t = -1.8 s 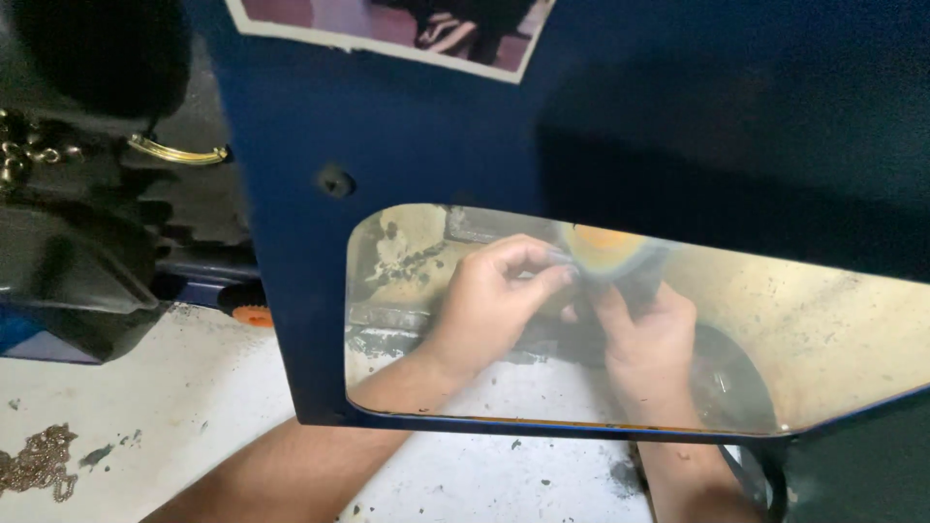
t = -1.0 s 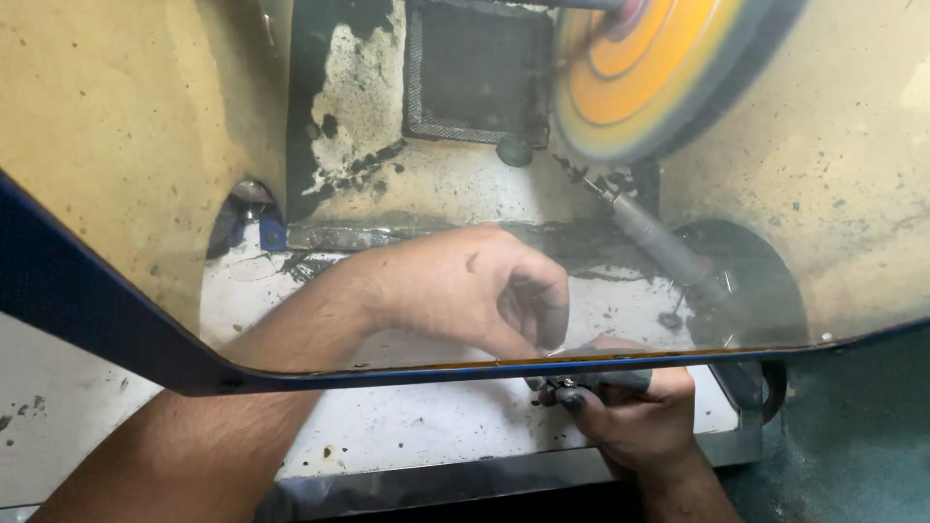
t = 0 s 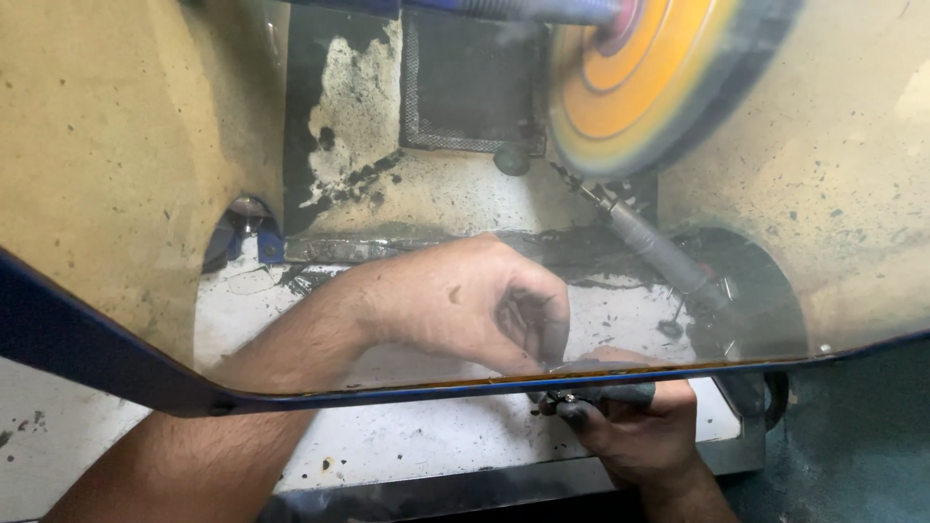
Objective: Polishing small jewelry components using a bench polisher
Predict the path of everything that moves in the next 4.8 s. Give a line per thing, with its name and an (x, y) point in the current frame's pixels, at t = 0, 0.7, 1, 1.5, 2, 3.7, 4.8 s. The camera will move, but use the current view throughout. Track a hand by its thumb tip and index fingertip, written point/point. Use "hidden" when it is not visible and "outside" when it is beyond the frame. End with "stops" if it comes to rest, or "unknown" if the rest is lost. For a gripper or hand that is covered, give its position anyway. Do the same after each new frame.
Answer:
small gold jewelry piece: (562, 395) (602, 294) (615, 254) (616, 233) (614, 256) hidden hidden
left hand: (540, 379)/(548, 368) (606, 311)/(589, 318) (605, 293)/(604, 279) (592, 273)/(586, 264) (608, 259)/(554, 290) (460, 154)/(449, 149) (460, 209)/(492, 169)
right hand: (558, 405)/(556, 401) (591, 315)/(585, 291) (590, 284)/(577, 297) (580, 261)/(564, 262) (610, 291)/(576, 307) (601, 337)/(618, 372) (575, 280)/(596, 227)

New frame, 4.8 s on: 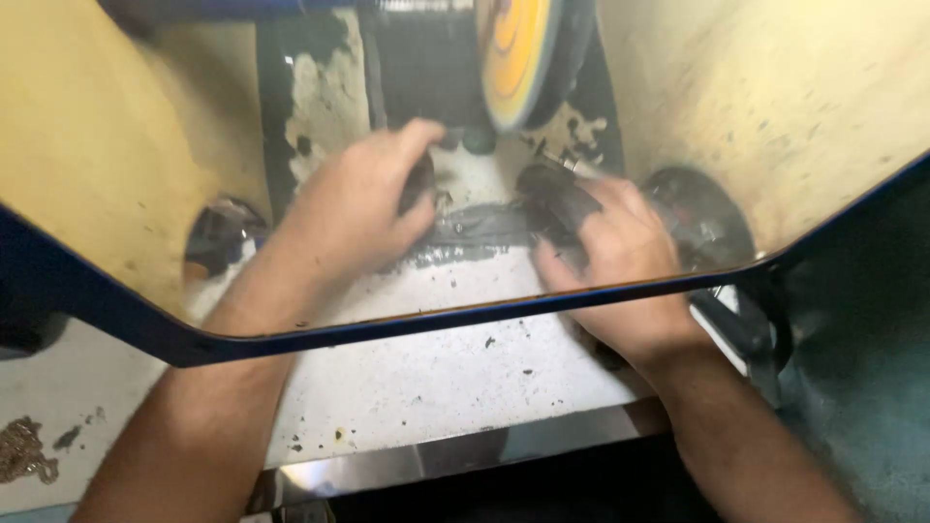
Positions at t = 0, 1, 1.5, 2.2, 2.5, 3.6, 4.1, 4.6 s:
small gold jewelry piece: hidden (421, 186) (421, 180) (483, 197) (482, 201) (513, 157) (507, 149) (496, 165)
green polishing compound lump: (478, 139) (504, 154) (500, 193) (495, 251) stops
left hand: (428, 193)/(451, 152) (404, 191)/(411, 175) (407, 191)/(413, 170) (471, 209)/(462, 168) (472, 208)/(462, 172) (501, 158)/(487, 146) (506, 153)/(499, 136) (493, 167)/(484, 162)
right hand: (543, 242)/(557, 190) (508, 177)/(562, 96) (525, 169)/(567, 117) (491, 208)/(478, 180) (485, 203)/(476, 178) (541, 166)/(531, 130) (547, 138)/(554, 42) (522, 179)/(507, 186)

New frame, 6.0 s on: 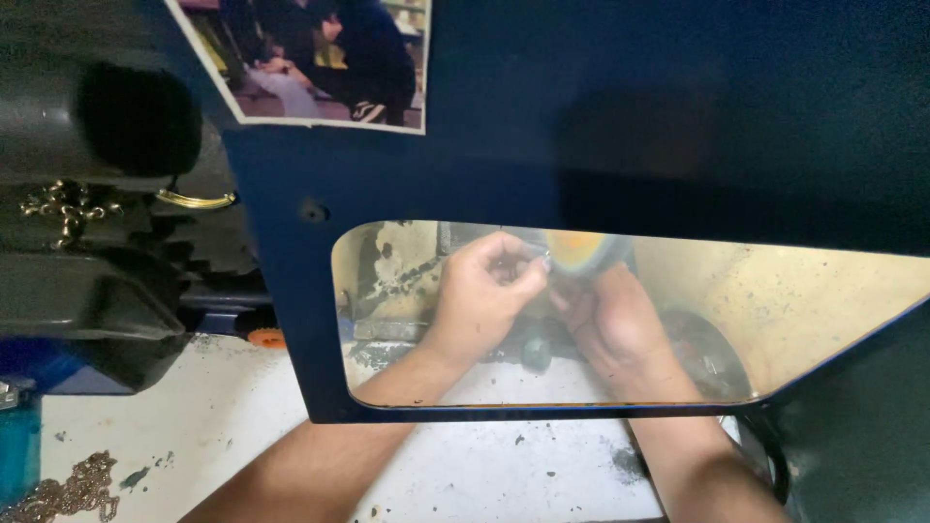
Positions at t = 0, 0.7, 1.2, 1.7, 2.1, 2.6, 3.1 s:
small gold jewelry piece: (548, 260) (550, 261) (552, 294) (552, 274) stops
left hand: (552, 262)/(540, 257) (550, 262)/(537, 259) (548, 295)/(539, 282) (552, 274)/(546, 268) (544, 271)/(542, 261) (544, 265)/(542, 255) (538, 280)/(543, 271)
right hand: (578, 242)/(544, 234) (574, 245)/(539, 247) (564, 309)/(556, 317) (583, 281)/(556, 279) (574, 288)/(558, 296) (574, 276)/(555, 277) (575, 277)/(555, 294)

